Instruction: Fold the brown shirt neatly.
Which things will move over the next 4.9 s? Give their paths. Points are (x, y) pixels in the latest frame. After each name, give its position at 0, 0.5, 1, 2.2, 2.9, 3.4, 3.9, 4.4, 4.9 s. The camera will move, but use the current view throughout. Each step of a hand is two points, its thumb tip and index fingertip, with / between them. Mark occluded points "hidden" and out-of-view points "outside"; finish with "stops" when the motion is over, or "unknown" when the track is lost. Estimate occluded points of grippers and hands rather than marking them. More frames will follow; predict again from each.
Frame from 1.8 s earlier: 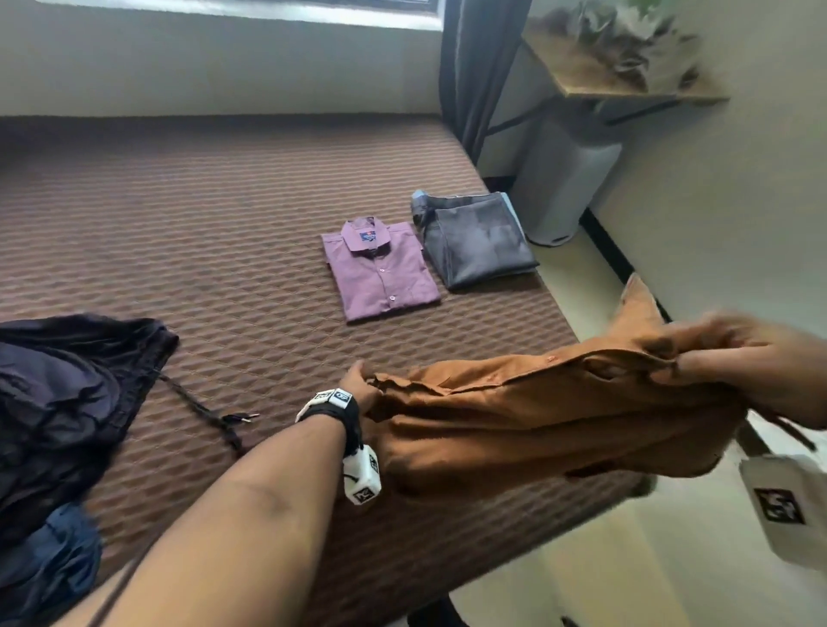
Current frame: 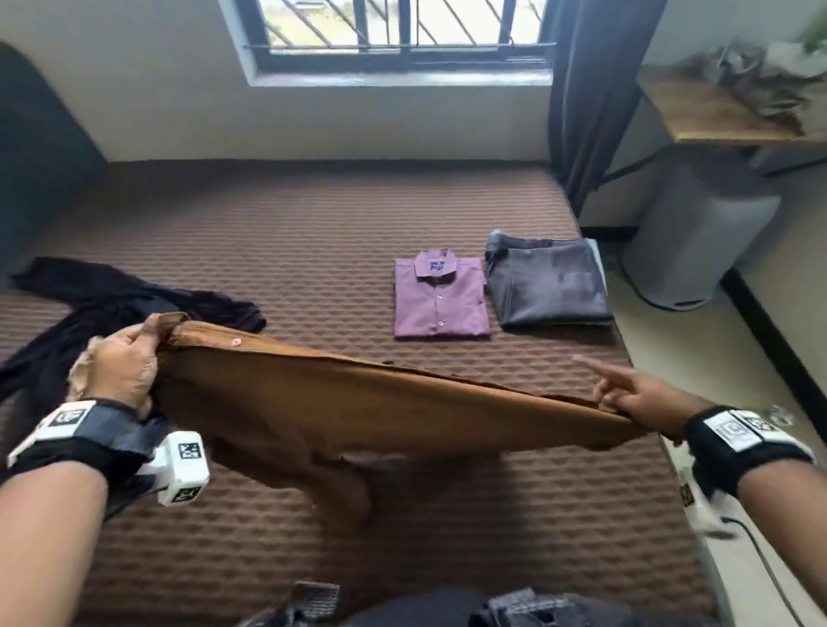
brown shirt: (355, 407) (384, 410) (385, 409) (185, 437) (6, 434) (42, 393) (140, 368) (33, 411) outside
left hand: (155, 313)/(164, 329) (125, 334)/(133, 333) (178, 320)/(197, 334) (35, 245)/(40, 231) outside outside (30, 349)/(12, 345) outside outside
right hand: (609, 399)/(574, 369) (608, 375)/(606, 376) (605, 391)/(612, 391) (249, 373)/(242, 385) outside/(55, 265) outside (109, 69)/(146, 127) (255, 247)/(250, 263) (145, 511)/(117, 447)

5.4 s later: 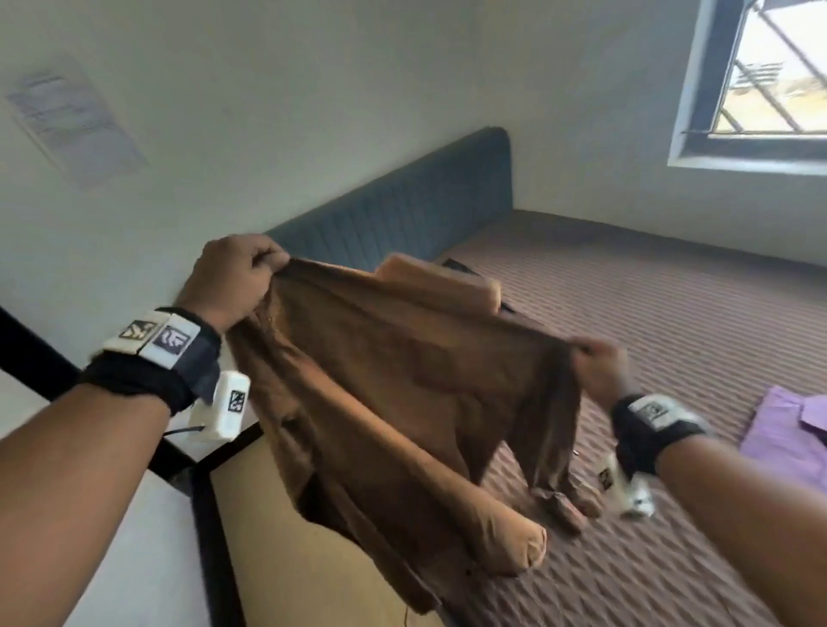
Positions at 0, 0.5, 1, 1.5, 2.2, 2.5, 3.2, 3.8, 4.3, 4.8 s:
brown shirt: (407, 394) (592, 387) outside hidden outside (708, 603) (681, 568) (646, 594) (645, 600) (669, 598)
left hand: (282, 255)/(283, 259) (428, 322)/(433, 328) (662, 511)/(667, 517) unknown
right hand: (564, 352)/(551, 349) outside outside unknown

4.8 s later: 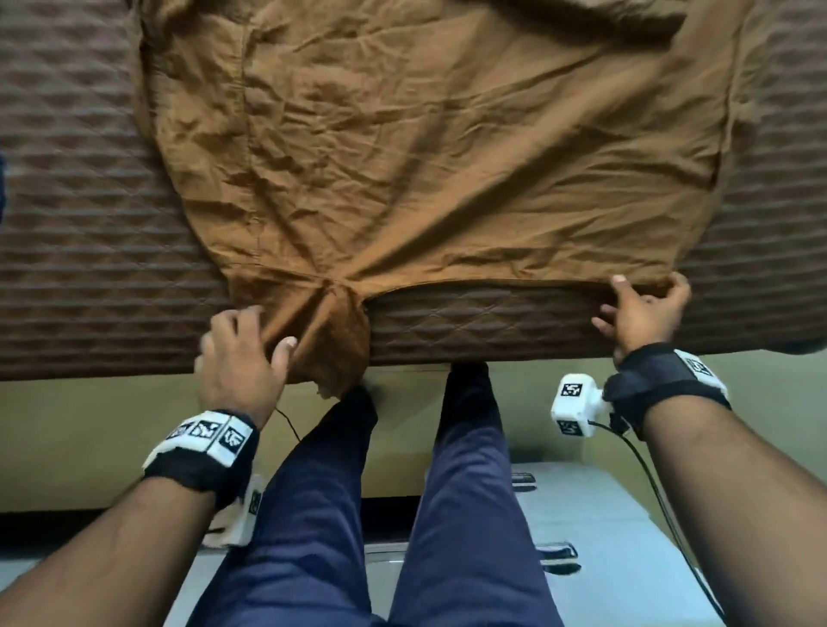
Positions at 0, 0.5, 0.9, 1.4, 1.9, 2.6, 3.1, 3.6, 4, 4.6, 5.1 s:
brown shirt: (439, 136) (528, 145) (536, 193) (520, 192) (520, 192) (505, 184) (475, 161) (471, 204) (448, 162) stops
left hand: (288, 345)/(255, 320) (433, 311)/(434, 300) (462, 342)/(481, 313) (471, 363)/(501, 330) (475, 365)/(513, 323) (477, 43)/outside outside outside (600, 118)/(591, 81) (619, 158)/(615, 103) (554, 200)/(539, 143)
right hand: (614, 277)/(653, 271) (710, 263)/(721, 271) (686, 308)/(703, 310) (610, 336)/(628, 282) (623, 338)/(625, 291) (629, 62)/(632, 8) outside outside (725, 29)/(735, 4) (649, 197)/(659, 150) (711, 161)/(758, 126)

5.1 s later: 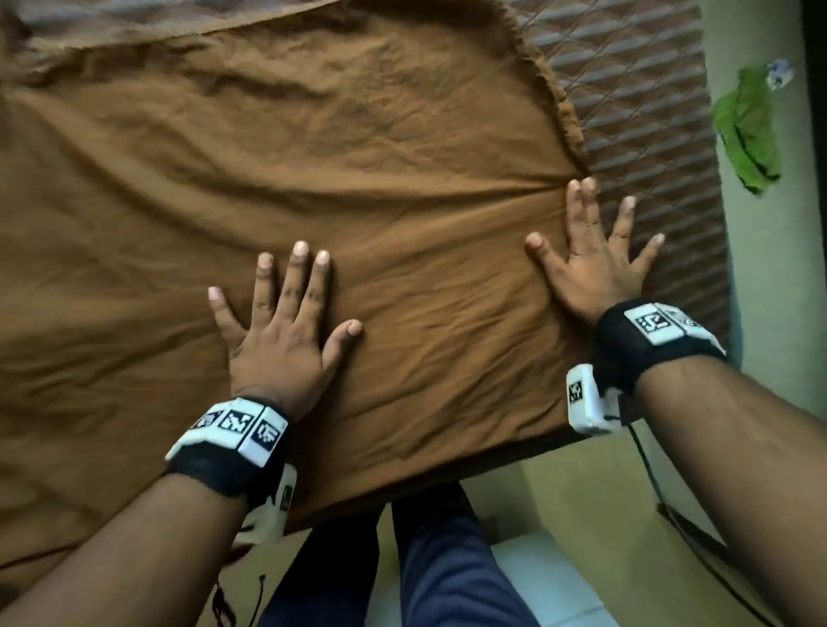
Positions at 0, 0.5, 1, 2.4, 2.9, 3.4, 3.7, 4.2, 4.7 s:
brown shirt: (278, 239) (278, 239) (278, 239) (239, 292) (284, 273) stops
left hand: (355, 319)/(321, 255) (300, 485)/(265, 425) (329, 474)/(282, 412) outside (90, 467)/(44, 408) (254, 367)/(228, 313) (298, 326)/(255, 273) (309, 328)/(271, 271) (81, 362)/(40, 293)
right hand: (529, 234)/(570, 185) (292, 456)/(298, 386) (474, 411)/(526, 343) (119, 495)/(117, 406) (188, 479)/(191, 383) (418, 340)/(445, 264) (416, 291)/(429, 221) (307, 322)/(303, 258) (269, 310)/(323, 232)

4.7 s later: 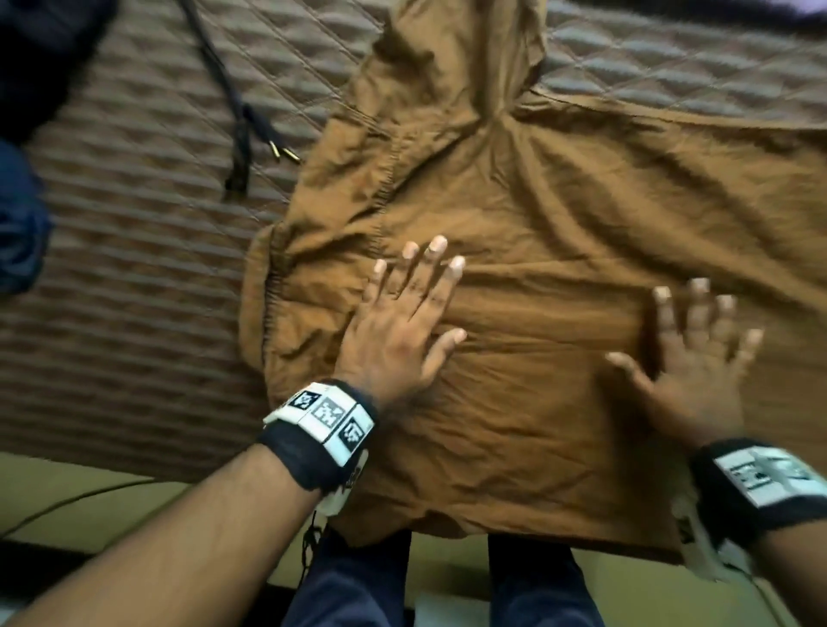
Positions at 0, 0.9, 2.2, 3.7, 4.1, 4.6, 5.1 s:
brown shirt: (556, 323) (556, 323) (556, 323) (575, 323) (592, 317) (576, 288) (552, 308)
left hand: (452, 331)/(446, 265) (615, 198)/(594, 143) (425, 200)/(414, 144) (555, 115)/(557, 85) (714, 257)/(714, 223) (763, 333)/(760, 266) (776, 332)/(767, 240)
right hand: (613, 352)/(652, 296) (645, 229)/(666, 169) (611, 193)/(668, 149) outside outside outside outside

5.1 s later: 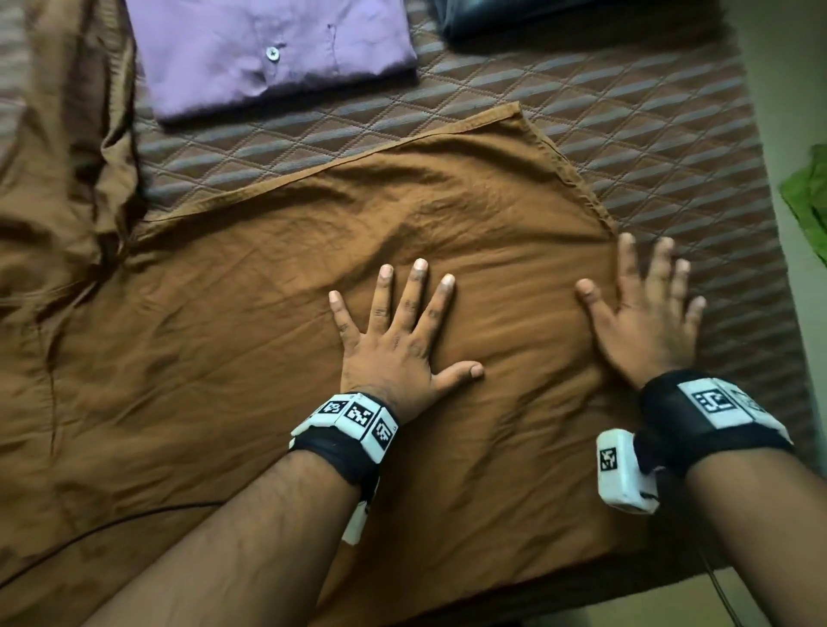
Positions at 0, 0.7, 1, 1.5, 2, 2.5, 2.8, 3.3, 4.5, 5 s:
brown shirt: (304, 375) (304, 375) (304, 375) (304, 375) (304, 375) (304, 375) (304, 375) (304, 375) (295, 360) (250, 383)
left hand: (484, 360)/(447, 273) (298, 271)/(248, 195) (254, 310)/(214, 242) (142, 443)/(133, 382) (196, 455)/(151, 414) (202, 473)/(153, 430) (365, 577)/(332, 514) outside/(299, 582) (147, 498)/(130, 474) outside/(47, 570)
right hand: (575, 285)/(617, 244) (436, 178)/(472, 118) (276, 273)/(296, 200) (165, 390)/(179, 322) (326, 403)/(360, 325) (539, 365)/(591, 299) (406, 556)/(423, 471) (584, 581)/(573, 511) (496, 410)/(504, 384) outside

